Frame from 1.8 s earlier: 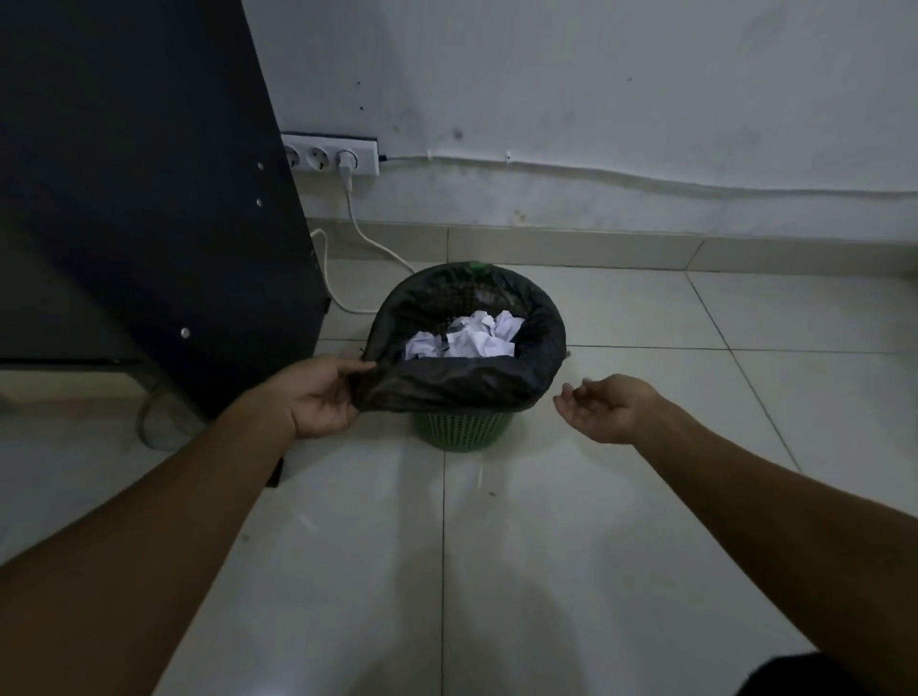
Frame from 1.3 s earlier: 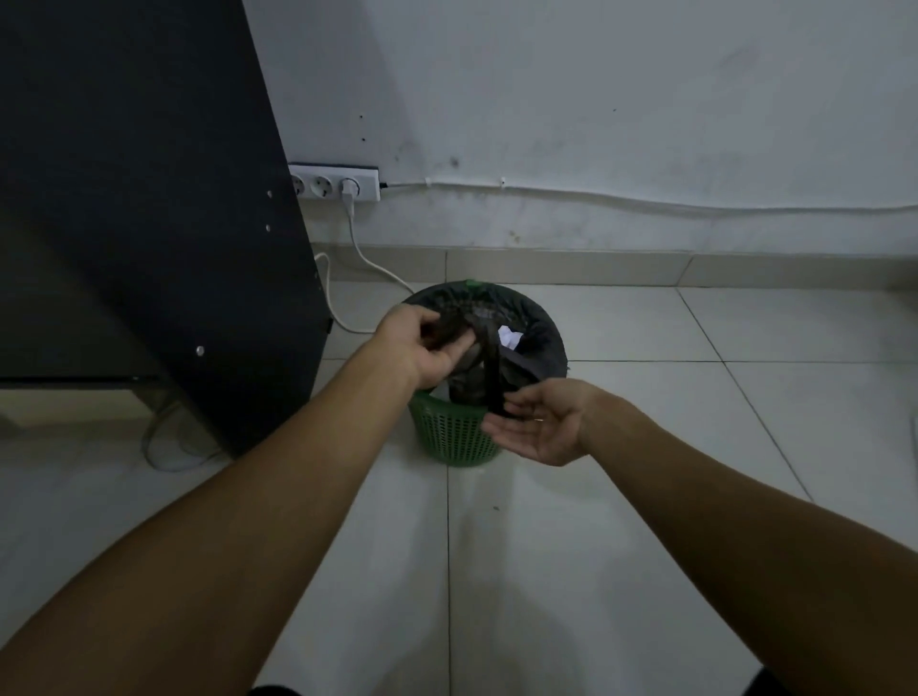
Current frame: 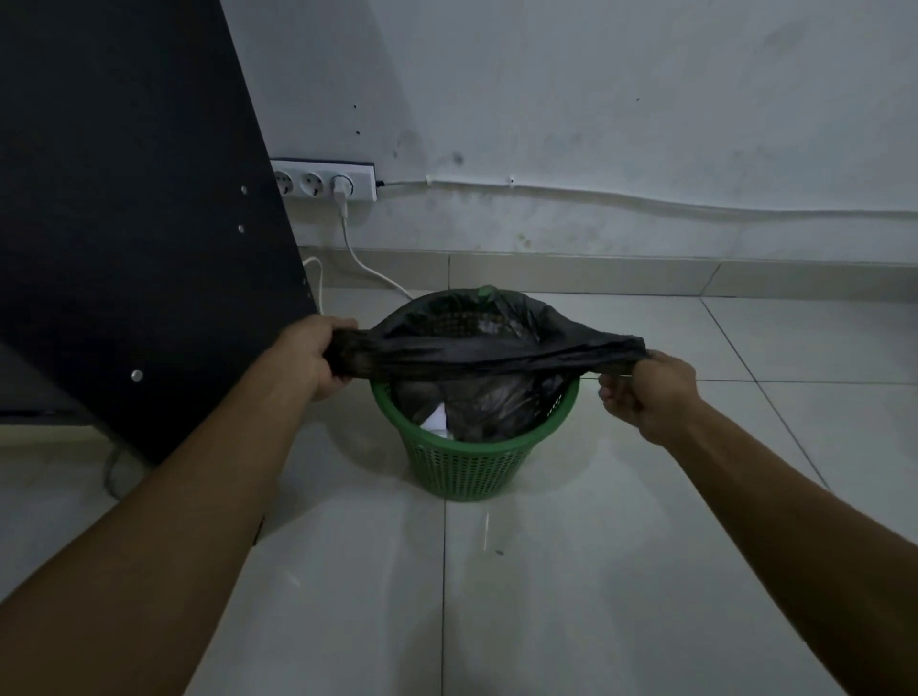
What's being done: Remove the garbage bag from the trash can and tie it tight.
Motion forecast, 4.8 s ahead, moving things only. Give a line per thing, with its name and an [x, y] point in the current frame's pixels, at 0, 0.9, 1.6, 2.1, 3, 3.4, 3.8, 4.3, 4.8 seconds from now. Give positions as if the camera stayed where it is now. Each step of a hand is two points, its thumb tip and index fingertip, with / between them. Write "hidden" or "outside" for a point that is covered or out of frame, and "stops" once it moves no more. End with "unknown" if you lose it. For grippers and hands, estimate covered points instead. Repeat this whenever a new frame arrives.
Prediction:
black garbage bag with crumpled paper: [478, 366] [467, 368] [475, 378] [478, 367] [472, 351] [472, 360] [464, 360] [483, 367] [497, 368]
left hand: [365, 327]/[367, 332] [374, 311]/[380, 313] [421, 350]/[409, 338] [441, 374]/[410, 367] [425, 269]/[449, 270] [437, 344]/[429, 333] [450, 306]/[472, 286] [452, 391]/[439, 280] [509, 316]/[499, 285]
right hand: [626, 379]/[610, 360] [585, 338]/[544, 332] [562, 366]/[559, 344] [553, 286]/[542, 300] [525, 310]/[506, 301] [513, 353]/[502, 312] [435, 393]/[463, 273] [474, 302]/[472, 300] [481, 301]/[467, 275]

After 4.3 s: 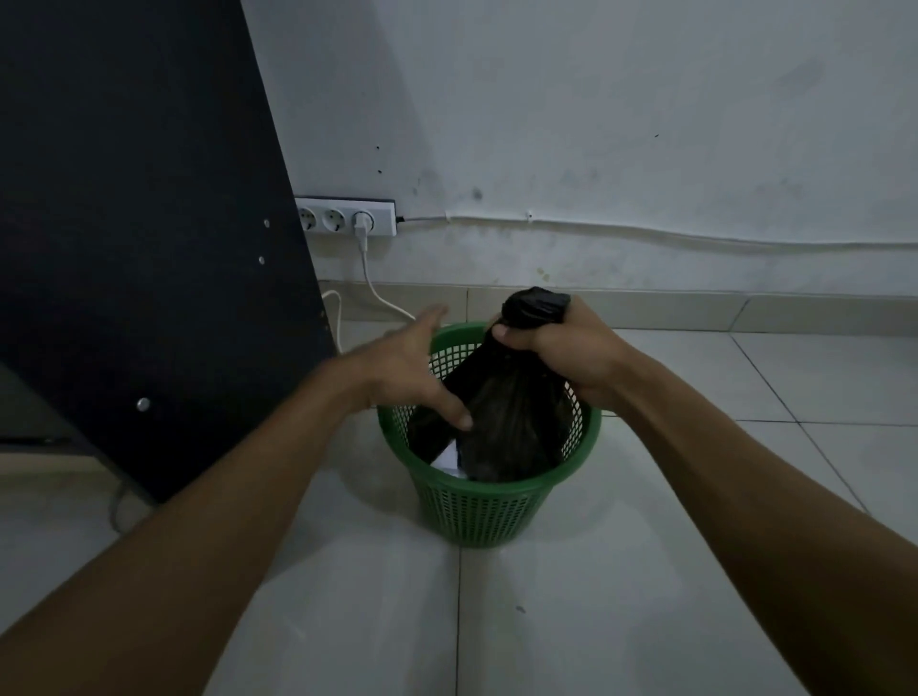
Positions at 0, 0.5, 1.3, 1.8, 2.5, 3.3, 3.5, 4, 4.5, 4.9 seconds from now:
black garbage bag with crumpled paper: [502, 402] [517, 402] [498, 474] [503, 478] [524, 430] [477, 441] [508, 456] [521, 438] [543, 476] [558, 484]
left hand: [468, 426]/[456, 310] [529, 347]/[519, 315] [508, 373]/[524, 379] [522, 339]/[529, 361] [526, 229]/[515, 266] [498, 225]/[493, 265] [541, 226]/[515, 258] [568, 238]/[603, 240] [501, 206]/[504, 223] [484, 222]/[465, 192]
right hand: [492, 332]/[491, 330] [500, 331]/[485, 303] [607, 530]/[652, 524] [559, 451]/[548, 378] [553, 347]/[519, 399] [531, 409]/[580, 407] [522, 351]/[540, 296] [510, 314]/[504, 302] [492, 297]/[548, 340] [526, 277]/[552, 344]

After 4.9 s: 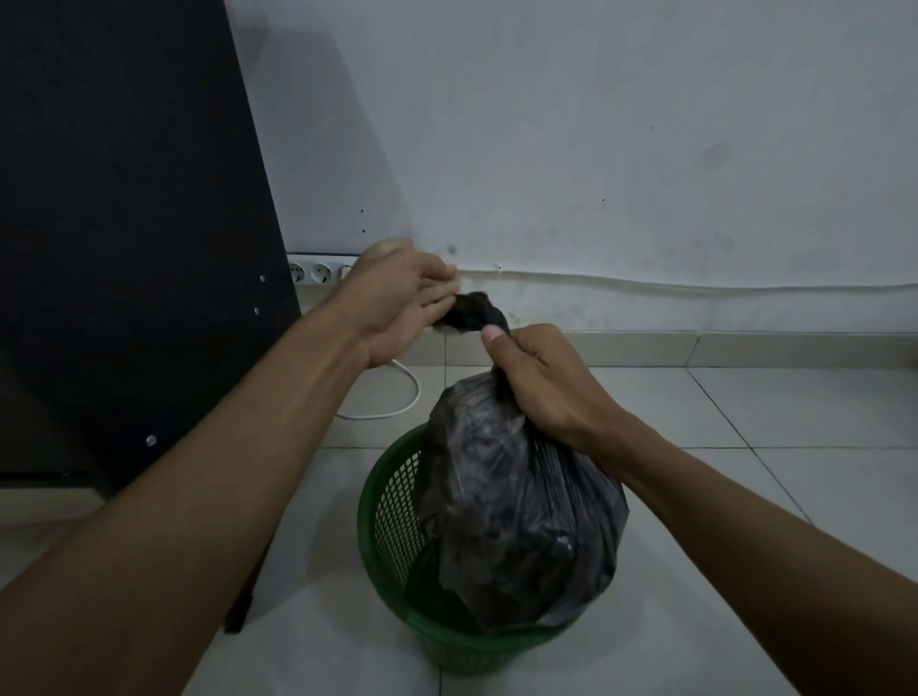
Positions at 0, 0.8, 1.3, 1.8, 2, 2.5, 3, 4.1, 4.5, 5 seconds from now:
black garbage bag with crumpled paper: [519, 495] [532, 470] [518, 504] [490, 507] [444, 458] [508, 466] [478, 443] [511, 410] [511, 397] [499, 400]
left hand: [451, 279]/[436, 254] [482, 298]/[465, 333] [475, 280]/[482, 325] [497, 301]/[492, 350] [510, 301]/[490, 327] [506, 319]/[499, 320] [488, 302]/[504, 311] [520, 302]/[524, 292] [517, 304]/[524, 305] [501, 293]/[512, 285]
right hand: [485, 322]/[508, 375] [496, 325]/[490, 313] [526, 330]/[464, 321] [509, 355]/[494, 359] [514, 350]/[509, 357] [511, 340]/[514, 342] [505, 335]/[534, 330] [535, 304]/[539, 307] [530, 304]/[530, 308] [520, 297]/[517, 298]

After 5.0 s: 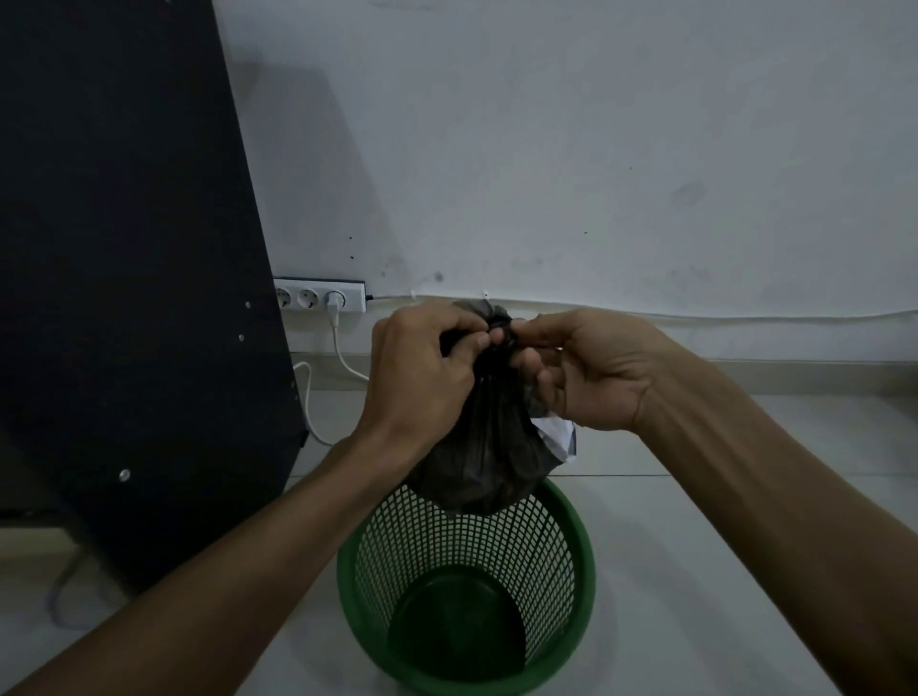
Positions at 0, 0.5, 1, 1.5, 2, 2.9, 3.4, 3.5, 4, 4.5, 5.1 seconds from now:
black garbage bag with crumpled paper: [485, 435] [496, 433] [502, 434] [499, 422] [489, 408] [474, 412] [487, 409] [489, 411] [476, 445] [477, 433] [480, 441]
left hand: [487, 328]/[498, 321] [493, 355]/[485, 330] [455, 326]/[467, 320] [465, 328]/[473, 320] [464, 333]/[481, 322] [457, 325]/[463, 321] [455, 331]/[465, 329] [454, 328]/[467, 325] [455, 349]/[468, 330] [452, 342]/[456, 325] [499, 316]/[500, 303]
right hand: [506, 332]/[503, 333] [495, 312]/[488, 335] [477, 330]/[460, 320] [478, 323]/[479, 319] [485, 332]/[484, 336] [480, 313]/[481, 340] [492, 298]/[477, 317] [499, 298]/[490, 318] [500, 324]/[495, 350] [478, 321]/[479, 326] [497, 254]/[485, 271]

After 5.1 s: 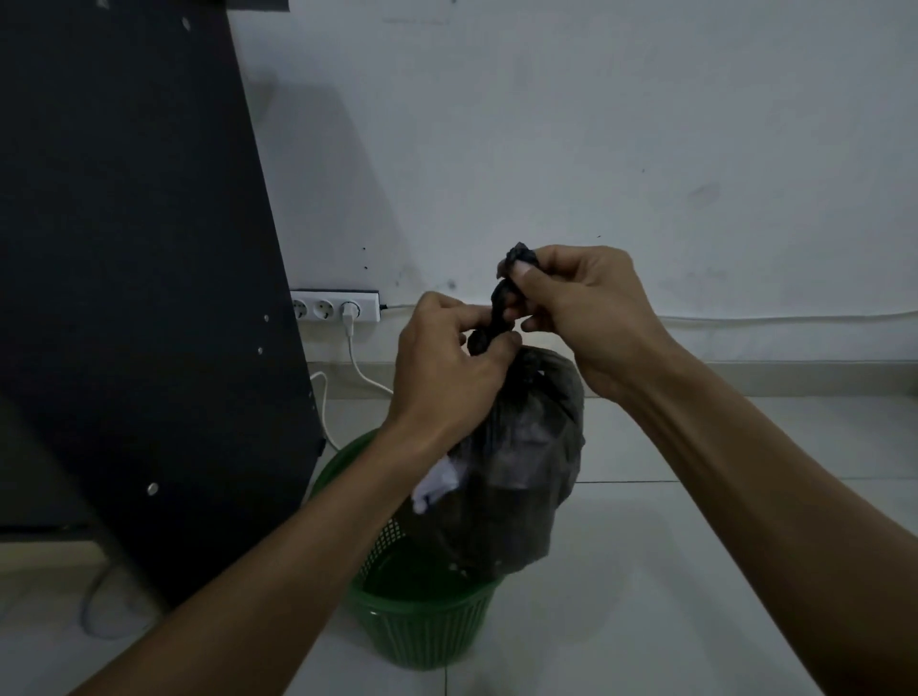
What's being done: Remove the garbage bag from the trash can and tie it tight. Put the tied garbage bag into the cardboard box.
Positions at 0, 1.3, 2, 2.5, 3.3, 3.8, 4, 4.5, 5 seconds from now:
black garbage bag with crumpled paper: [499, 452] [496, 413] outside hidden hidden hidden hidden hidden hidden
left hand: [516, 327]/[516, 314] [455, 295]/[473, 318] outside unknown
right hand: [512, 266]/[501, 282] [501, 343]/[496, 333] outside unknown

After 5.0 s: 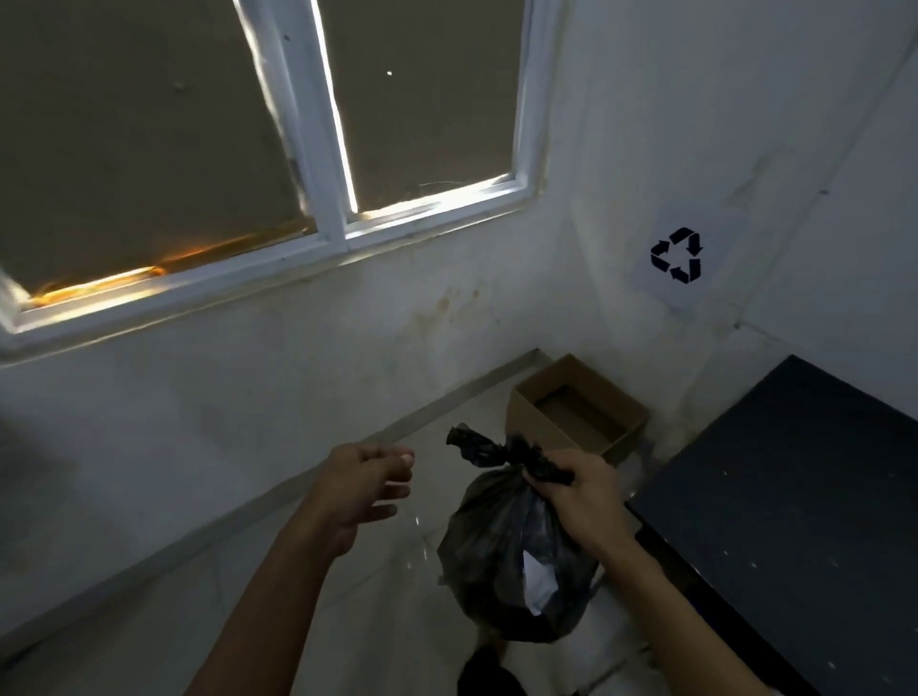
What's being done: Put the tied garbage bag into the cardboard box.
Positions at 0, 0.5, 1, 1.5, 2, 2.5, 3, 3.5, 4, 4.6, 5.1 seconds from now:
black garbage bag with crumpled paper: [516, 550] [533, 356] [539, 294] [555, 337] [565, 387] [563, 411] [560, 411] [569, 415] stops
left hand: [408, 456]/[415, 458] [488, 296]/[491, 304] [523, 279]/[525, 280] [534, 326]/[536, 325] [533, 386]/[529, 370] [535, 382]/[536, 372] [535, 378]/[535, 376] [542, 382]/[542, 365] [552, 344]/[561, 334] [582, 287]/[600, 278] [627, 415]/[657, 416]
right hand: [528, 469]/[532, 484] [559, 330]/[560, 343] [570, 303]/[562, 297] [582, 346]/[578, 352] [582, 387]/[583, 394] [581, 403]/[584, 403] [568, 415]/[578, 413] [565, 424]/[578, 421] [566, 373]/[574, 379] [595, 311]/[617, 314] [636, 455]/[683, 478]

